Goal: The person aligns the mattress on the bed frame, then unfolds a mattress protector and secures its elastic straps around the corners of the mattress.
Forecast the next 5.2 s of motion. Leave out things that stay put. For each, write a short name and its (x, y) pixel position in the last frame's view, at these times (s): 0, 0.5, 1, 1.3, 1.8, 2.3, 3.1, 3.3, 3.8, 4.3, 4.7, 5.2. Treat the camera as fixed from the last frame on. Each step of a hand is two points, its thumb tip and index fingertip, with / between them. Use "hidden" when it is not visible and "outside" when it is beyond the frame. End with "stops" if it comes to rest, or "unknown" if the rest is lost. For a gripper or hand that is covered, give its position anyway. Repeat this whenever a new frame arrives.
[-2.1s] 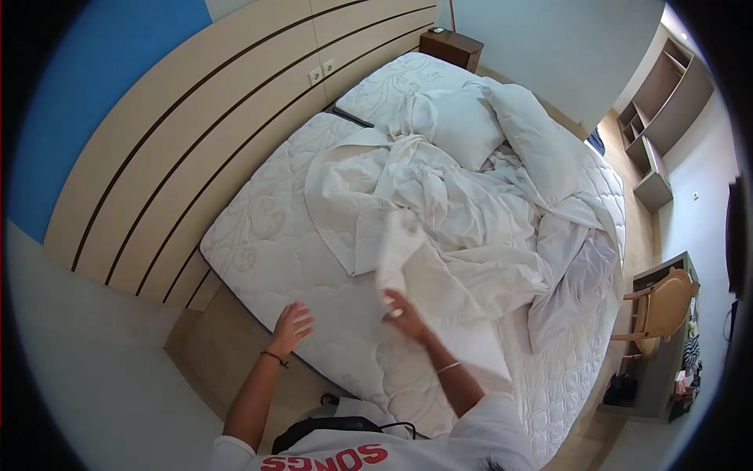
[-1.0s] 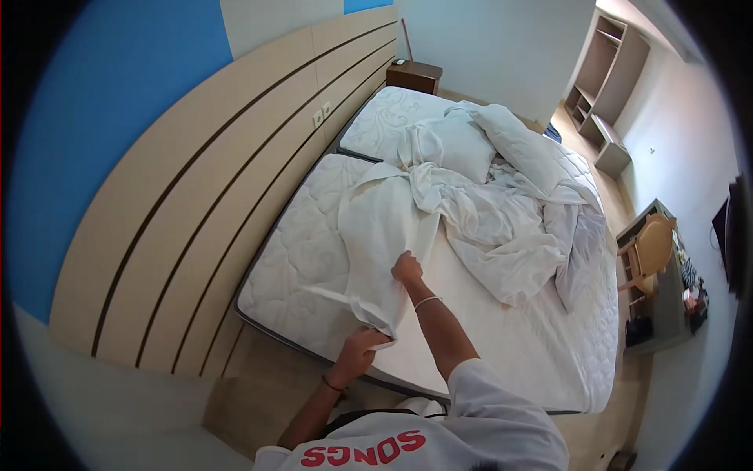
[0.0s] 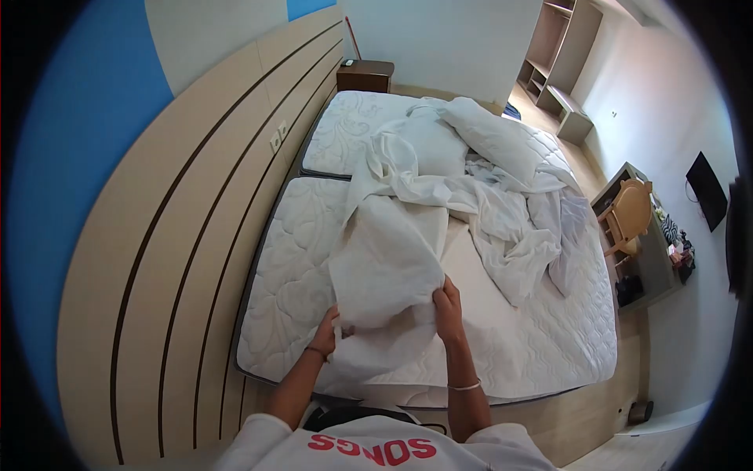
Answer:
white quilted mattress protector: (447, 294) (412, 294) (377, 293) (350, 296) (349, 312) (361, 302) (366, 309) (370, 316) (384, 331) (370, 329) (334, 322) (319, 336)
left hand: (337, 307)/(348, 311) (272, 260)/(275, 262) (260, 258)/(260, 259) (255, 258)/(261, 257) (261, 234)/(268, 231) (260, 230)/(263, 225) (279, 349)/(286, 350) (268, 344)/(274, 341) (227, 328)/(224, 326) (223, 349)/(225, 347) (221, 349)/(221, 348) (238, 362)/(236, 359)
right hand: (435, 291)/(423, 272) (388, 318)/(393, 303) (349, 322)/(368, 306) (323, 343)/(339, 324) (287, 351)/(288, 343) (332, 335)/(338, 330) (269, 351)/(266, 349) (267, 366)/(264, 361) (287, 393)/(287, 386) (302, 416)/(303, 415) (256, 387)/(269, 377) (230, 415)/(221, 404)

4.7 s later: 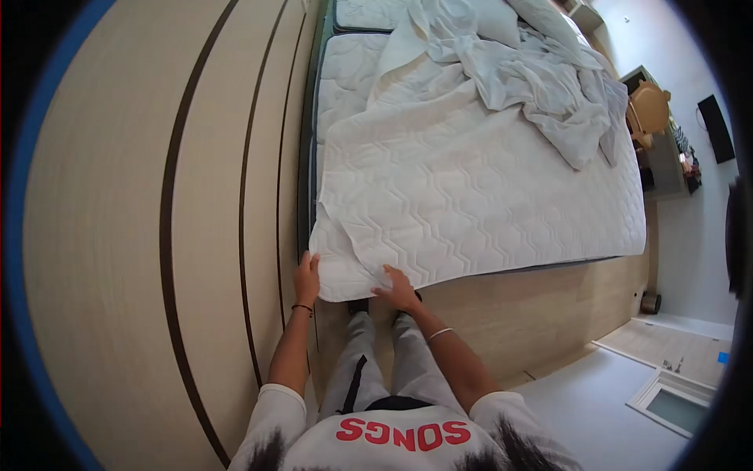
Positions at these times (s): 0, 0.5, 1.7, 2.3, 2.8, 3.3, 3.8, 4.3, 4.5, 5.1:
white quilted mattress protector: (471, 177) (456, 197) (403, 229) (401, 220) (400, 219) (401, 223) (409, 217) (405, 216) stops
white mattress with gray trim: (471, 177) (471, 177) (471, 177) (422, 207) (426, 199) (427, 204) (429, 204) (422, 207) (421, 204) (420, 200)
left hand: (317, 255)/(311, 255) (338, 265)/(326, 263) (315, 272)/(309, 267) (318, 271)/(312, 263) (313, 266)/(311, 260) (316, 274)/(317, 268) (315, 262)/(315, 263) (325, 277)/(320, 271) (334, 280)/(323, 273) (331, 279)/(322, 266)
right hand: (376, 289)/(387, 269) (350, 342)/(334, 332) (348, 295)/(341, 286) (340, 289)/(336, 282) (342, 289)/(340, 282) (364, 288)/(359, 281) (369, 289)/(362, 283) (368, 289)/(361, 283) (367, 289)/(360, 283) (377, 287)/(373, 282)

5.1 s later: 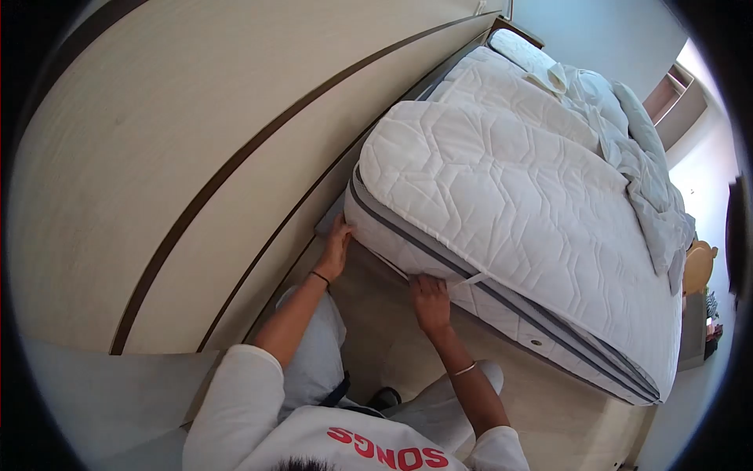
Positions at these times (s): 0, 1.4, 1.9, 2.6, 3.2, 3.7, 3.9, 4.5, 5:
white quilted mattress protector: (524, 183) (530, 184) (540, 183) (558, 197) (544, 194) (547, 187) (555, 192) (566, 209) (584, 234)
white mattress with gray trim: (506, 230) (526, 232) stops
left hand: (357, 230)/(353, 210) (380, 248)/(375, 240) (367, 235)/(348, 215) (428, 90)/(418, 82) (406, 113)/(410, 112) (413, 88)/(413, 89) (413, 92)/(413, 95) (409, 133)/(393, 119) (411, 133)/(400, 130)
right hand: (415, 291)/(414, 279) (412, 295)/(403, 281) (439, 230)/(433, 214) (441, 226)/(436, 216) (440, 228)/(439, 214) (439, 225)/(441, 214) (438, 222)/(444, 211) (429, 245)/(419, 216) (602, 342)/(608, 325)

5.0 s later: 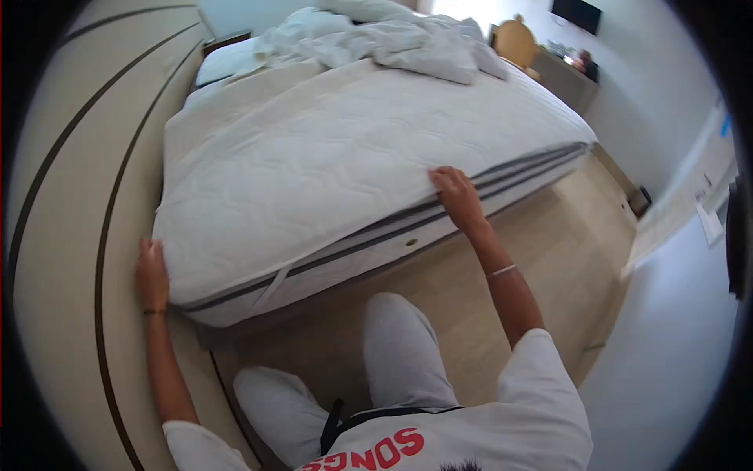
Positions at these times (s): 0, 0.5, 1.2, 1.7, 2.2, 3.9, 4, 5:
white quilted mattress protector: (341, 141) (405, 129) (323, 140) (304, 147) (461, 139) stops
left hand: (156, 242)/(153, 246) (154, 239)/(151, 237) (159, 220)/(153, 235) (154, 217)/(150, 221) (208, 191)/(201, 174) (485, 135)/(485, 141) (517, 117)/(515, 122) (597, 108)/(595, 110)
right hand: (445, 186)/(431, 172) (480, 184)/(477, 179) (357, 197)/(352, 177) (334, 143)/(341, 124) (340, 131)/(352, 115) (658, 179)/(653, 184) (665, 174)/(660, 178) (634, 113)/(631, 114)

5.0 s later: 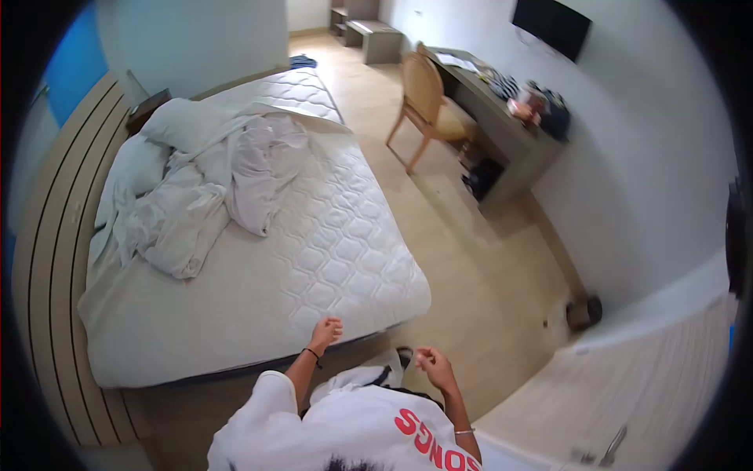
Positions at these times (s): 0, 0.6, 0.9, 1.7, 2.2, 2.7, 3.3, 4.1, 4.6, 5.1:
white quilted mattress protector: (259, 265) (259, 265) (259, 265) (259, 265) (313, 115) (286, 115) (278, 94) (281, 74) (274, 71) (282, 66)
left hand: (336, 323)/(338, 321) (376, 256)/(359, 250) (369, 237)/(354, 232) (335, 192)/(321, 191) (321, 131)/(305, 142) (318, 136)/(304, 149) (321, 151)/(310, 159) (292, 66)/(285, 68) (293, 52)/(288, 55) (297, 51)/(294, 52)
right hand: (419, 357)/(418, 351) (449, 278)/(446, 279) (441, 228)/(439, 231) (330, 140)/(322, 136) (311, 98)/(312, 98) (315, 101)/(307, 98) (285, 84)/(289, 87) (303, 59)/(301, 60) (273, 63)/(271, 69) (294, 54)/(291, 57)

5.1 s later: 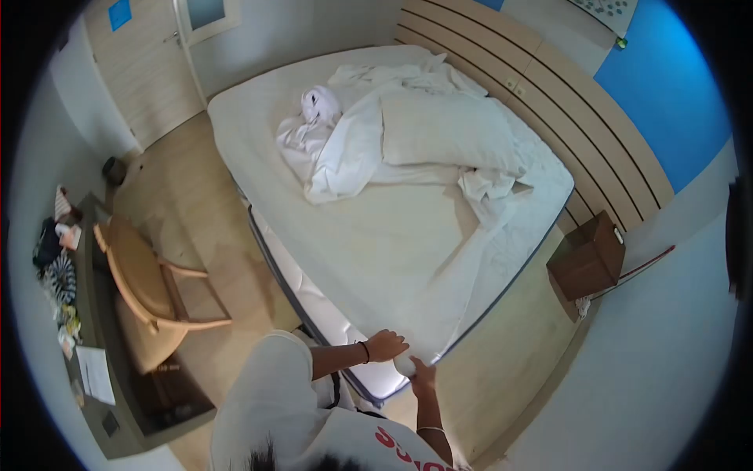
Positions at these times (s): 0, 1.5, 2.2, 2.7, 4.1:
white quilted mattress protector: (365, 224) (420, 250) (402, 266) (408, 282) (347, 307)
white mattress with gray trim: (441, 241) (441, 241) (441, 241) (441, 241) (363, 363)
left hand: (394, 351)/(400, 346) (410, 349)/(402, 351) (392, 415)/(396, 403) (394, 428)/(395, 423) (355, 396)/(361, 389)
right hand: (408, 362)/(413, 357) (442, 331)/(442, 326) (429, 420)/(432, 417) (424, 433)/(420, 425) (383, 397)/(381, 387)

